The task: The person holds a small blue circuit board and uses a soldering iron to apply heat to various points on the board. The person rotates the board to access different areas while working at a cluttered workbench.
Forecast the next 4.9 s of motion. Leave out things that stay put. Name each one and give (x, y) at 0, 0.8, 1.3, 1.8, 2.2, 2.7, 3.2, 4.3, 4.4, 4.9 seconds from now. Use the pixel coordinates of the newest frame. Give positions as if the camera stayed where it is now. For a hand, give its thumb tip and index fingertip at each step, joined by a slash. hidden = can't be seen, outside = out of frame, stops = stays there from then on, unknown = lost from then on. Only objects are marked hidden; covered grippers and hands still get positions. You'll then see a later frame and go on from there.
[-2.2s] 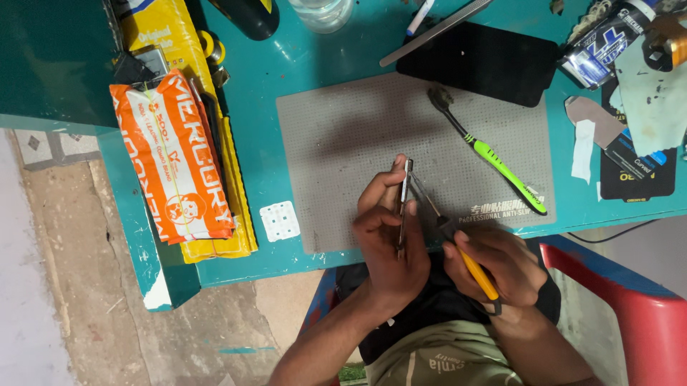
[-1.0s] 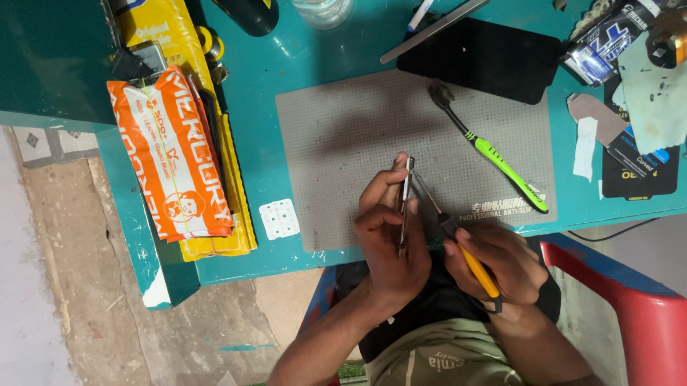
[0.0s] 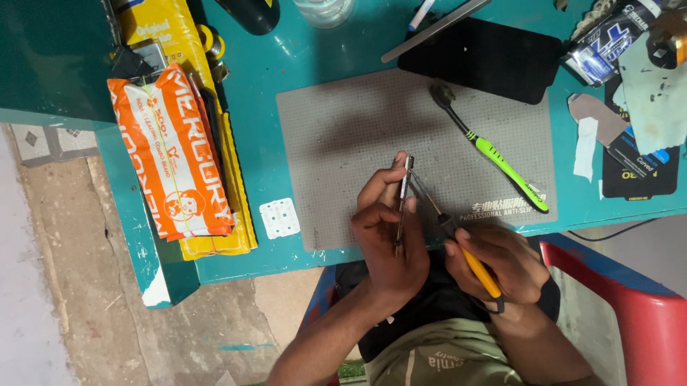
small blue circuit board: (404, 202) (403, 201) (402, 200) (398, 197) (392, 195) (386, 190) stops
left hand: (412, 204)/(398, 207) (412, 204)/(397, 207) (410, 205)/(394, 209) (408, 201)/(386, 204) (403, 200)/(381, 201) (396, 192)/(372, 184) (391, 188)/(371, 176) stops

